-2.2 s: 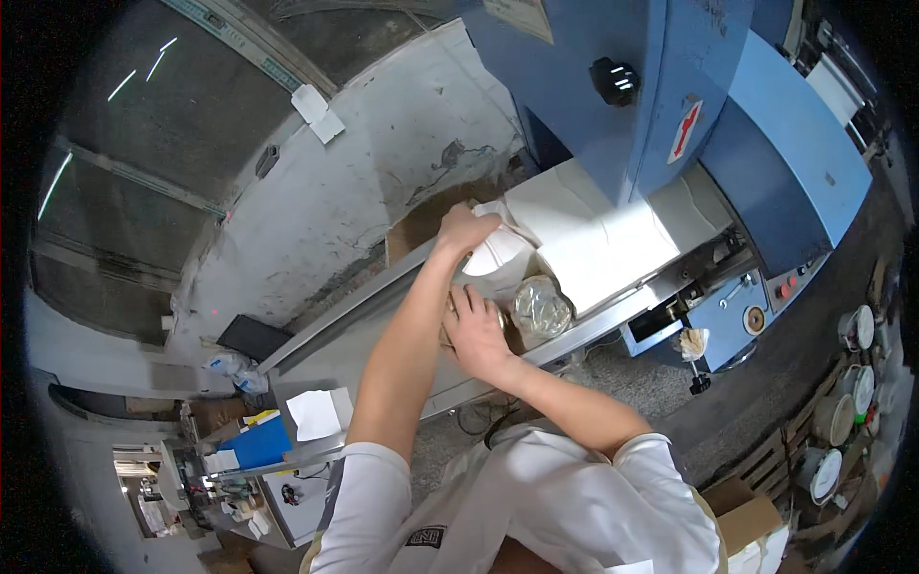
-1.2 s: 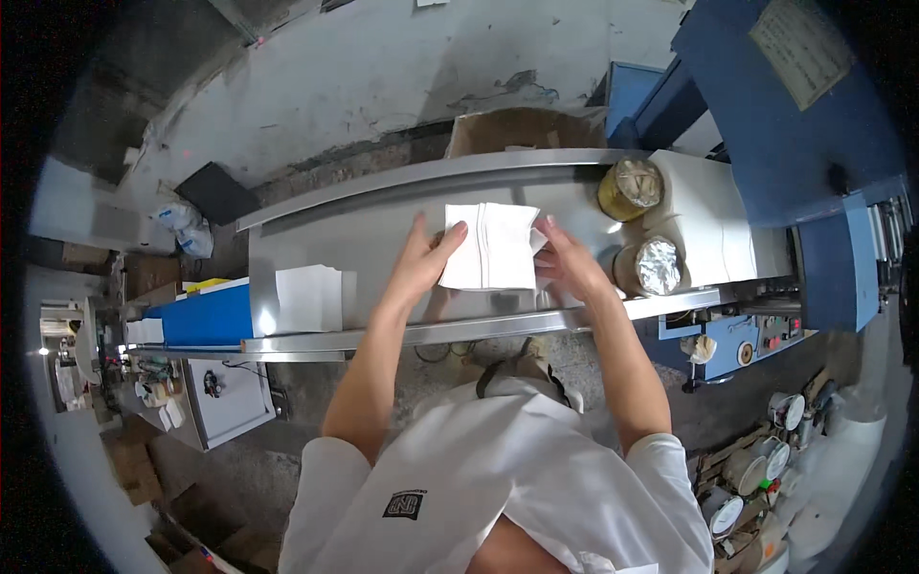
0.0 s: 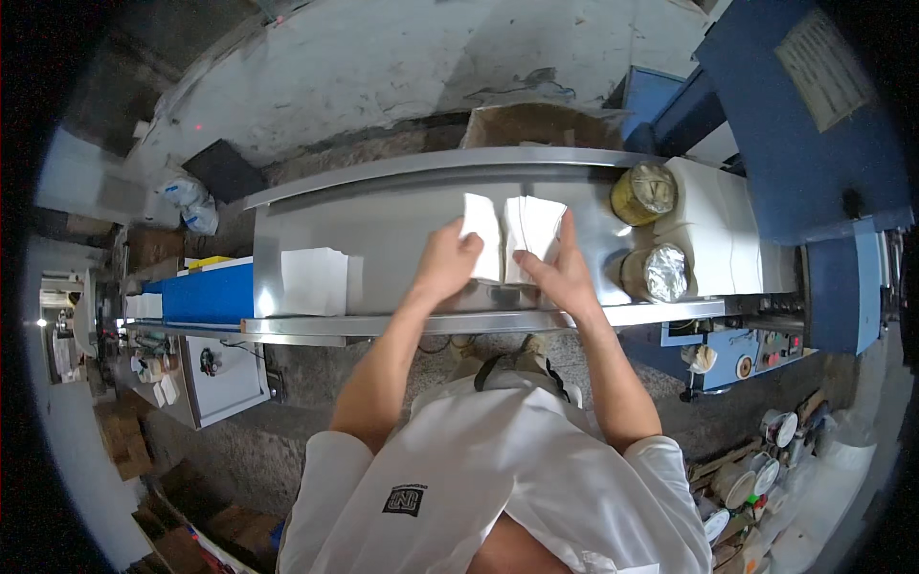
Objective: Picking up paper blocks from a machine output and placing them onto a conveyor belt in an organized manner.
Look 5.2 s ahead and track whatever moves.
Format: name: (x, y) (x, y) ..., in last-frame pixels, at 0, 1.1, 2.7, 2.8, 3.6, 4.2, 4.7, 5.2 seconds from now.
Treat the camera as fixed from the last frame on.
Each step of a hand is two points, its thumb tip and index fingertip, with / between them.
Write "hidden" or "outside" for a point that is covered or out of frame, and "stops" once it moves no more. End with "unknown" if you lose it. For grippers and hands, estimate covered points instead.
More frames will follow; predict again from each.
thick stack of printed white napkins: (533, 238) (533, 239) (513, 251) (514, 251) (534, 276) (528, 278) (534, 228) (516, 264)
small stack of printed white napkins: (481, 237) (416, 238) stops
left hand: (475, 234)/(474, 233) (528, 240)/(515, 235) (520, 242)/(513, 236) (514, 243)/(507, 238) (524, 257)/(531, 252) (516, 247)/(529, 251) (544, 254)/(525, 235) (497, 235)/(508, 241)
right hand: (525, 255)/(570, 213) (566, 235)/(574, 224) (535, 262)/(542, 234) (536, 259)/(545, 234) (554, 244)/(557, 241) (548, 234)/(550, 234) (549, 255)/(548, 242) (570, 230)/(546, 239)

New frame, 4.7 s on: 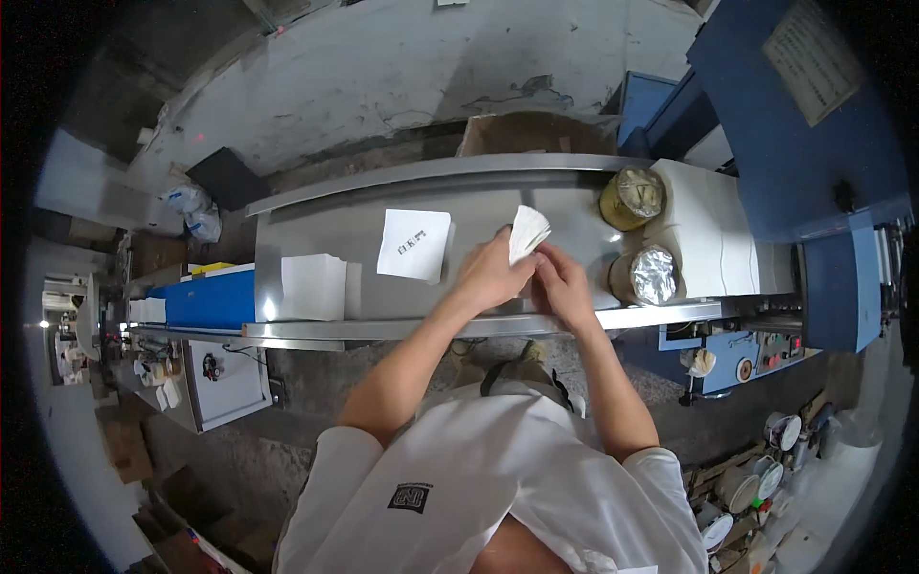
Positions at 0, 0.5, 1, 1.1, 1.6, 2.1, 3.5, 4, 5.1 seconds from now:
thick stack of printed white napkins: (527, 234) (509, 269) (502, 270) (506, 269) (492, 261) (493, 246) (507, 237) (512, 242) (493, 249)
left hand: (537, 259)/(518, 240) (489, 240)/(501, 246) (409, 234)/(392, 231) (414, 245)/(385, 236) (423, 245)/(416, 236) (472, 246)/(465, 231) (521, 249)/(500, 223) (516, 246)/(496, 217) (470, 232)/(479, 230)
right hand: (542, 260)/(542, 247) (561, 235)/(540, 244) (529, 257)/(537, 240) (533, 258)/(540, 243) (521, 247)/(523, 236) (515, 238)/(529, 222) (531, 237)/(544, 230) (514, 298)/(537, 228) (515, 275)/(532, 236)

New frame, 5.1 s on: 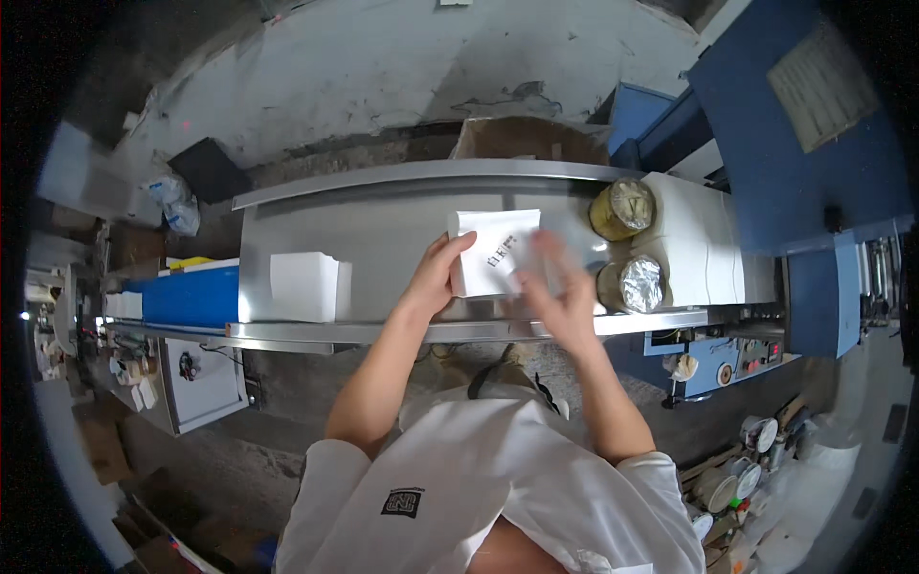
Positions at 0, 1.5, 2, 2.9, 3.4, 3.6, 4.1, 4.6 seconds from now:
thick stack of printed white napkins: (495, 253) (449, 253) stops
stack of plain white napkins: (304, 287) (345, 246) (349, 262) (353, 254) (357, 257) (355, 258) (355, 258) (334, 271)
left hand: (473, 234)/(480, 233) (354, 275)/(322, 246) (328, 249)/(344, 252) (354, 264)/(354, 250) (351, 261)/(358, 258) (348, 258)/(356, 255) (352, 260)/(358, 254) (329, 273)/(329, 254)
right hand: (521, 280)/(537, 242) (356, 252)/(360, 251) (365, 245)/(369, 253) (356, 277)/(371, 247) (361, 271)/(374, 260) (355, 275)/(373, 258) (363, 276)/(376, 254) (393, 268)/(397, 253)

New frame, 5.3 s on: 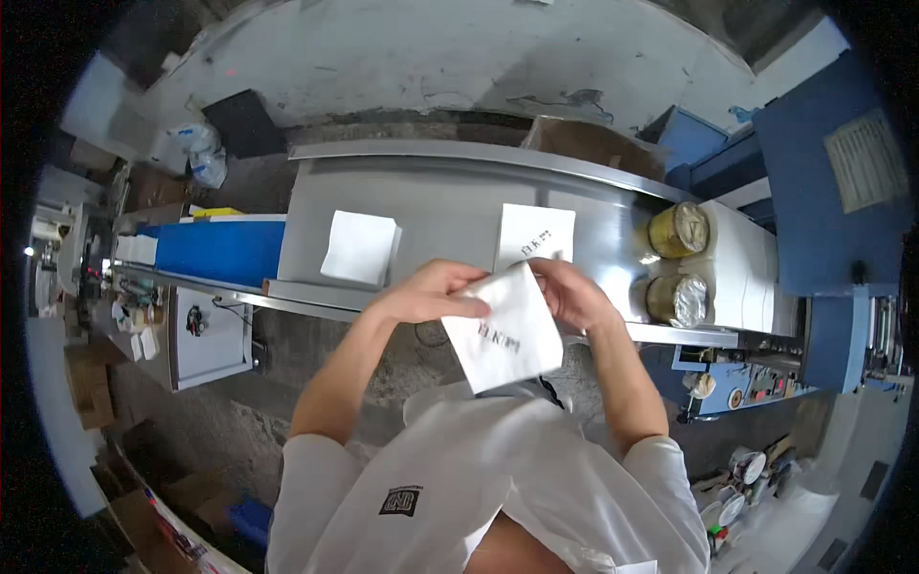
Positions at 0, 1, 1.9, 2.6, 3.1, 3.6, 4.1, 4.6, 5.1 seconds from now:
thick stack of printed white napkins: (536, 238) (541, 243) (559, 240) (547, 226) (553, 232) (559, 264) (525, 246) (514, 251) (514, 251)
left hand: (491, 318)/(497, 292) (509, 235)/(501, 247) (554, 231)/(529, 217) (552, 220)/(541, 214) (500, 210)/(533, 209) (536, 249)/(528, 238) (413, 217)/(393, 206) (365, 227)/(356, 216) (347, 212)/(338, 203)
right hand: (550, 261)/(519, 269) (558, 237)/(573, 222) (564, 290)/(586, 243) (552, 231)/(553, 231) (596, 227)/(620, 216) (582, 248)/(600, 228) (541, 231)/(559, 217) (590, 258)/(613, 242) (384, 288)/(405, 241)

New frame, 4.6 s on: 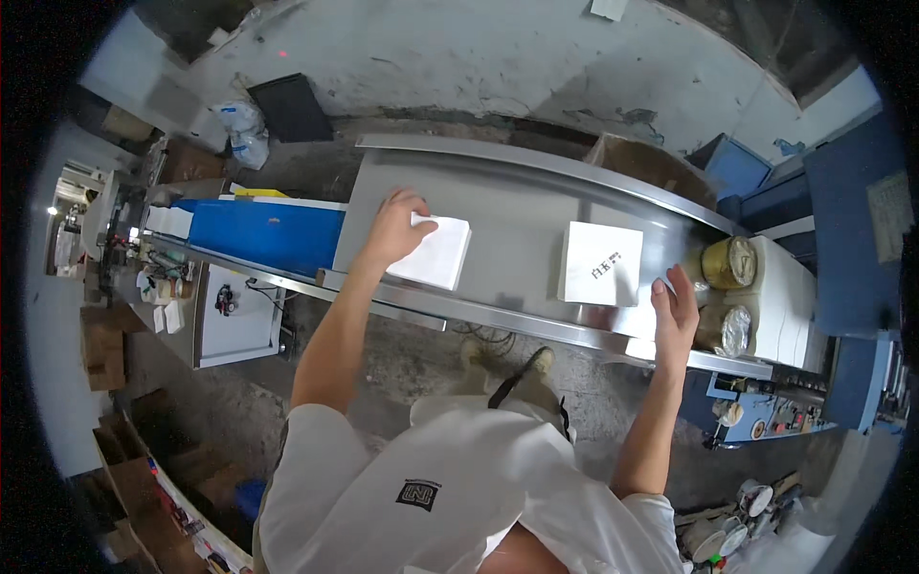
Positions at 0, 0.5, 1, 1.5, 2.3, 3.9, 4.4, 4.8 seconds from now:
thick stack of printed white napkins: (602, 264) (602, 264) (602, 264) (602, 264) (602, 264) (637, 265) (631, 258) (620, 264)
a few printed white napkins: hidden (426, 229) (559, 240) (591, 320) (612, 255) hidden hidden hidden
left hand: (435, 225)/(426, 213) (429, 208)/(419, 198) (505, 214)/(496, 181) (581, 319)/(580, 295) (590, 228)/(578, 208) (649, 276)/(622, 250) (654, 258)/(640, 245) (594, 244)/(617, 253)
right hand: (662, 283)/(680, 269) (466, 292)/(490, 246) (577, 251)/(576, 233) (639, 300)/(635, 262) (640, 261)/(639, 254) (671, 279)/(674, 268) (675, 271)/(665, 264) (668, 287)/(664, 266)

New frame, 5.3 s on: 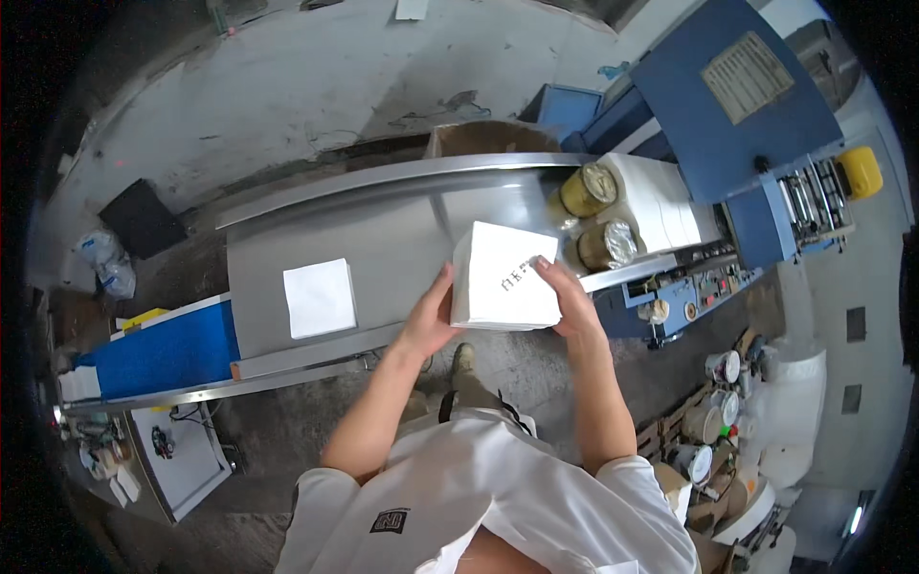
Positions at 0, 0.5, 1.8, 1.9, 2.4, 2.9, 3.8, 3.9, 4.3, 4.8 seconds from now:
thick stack of printed white napkins: (505, 277) (481, 289) (463, 226) stops
single printed white napkin: hidden hidden hidden hidden (357, 300) (441, 241) (498, 170) (520, 139) (481, 145) hidden
left hand: (461, 276)/(475, 264) (463, 308)/(448, 288) (345, 312)/(338, 309) (338, 303)/(332, 305) (299, 270)/(310, 281) (404, 246)/(413, 251) (393, 248)/(397, 240) (345, 247)/(347, 239) (312, 296)/(290, 294) (302, 300)/(288, 299)
right hand: (545, 260)/(530, 258) (509, 280)/(517, 272) (511, 240)/(520, 227) (522, 242)/(531, 226) (394, 281)/(390, 231) (467, 235)/(465, 230) (519, 164)/(513, 164) (542, 136)/(536, 138) (550, 158)/(542, 159) (547, 210)/(537, 207)

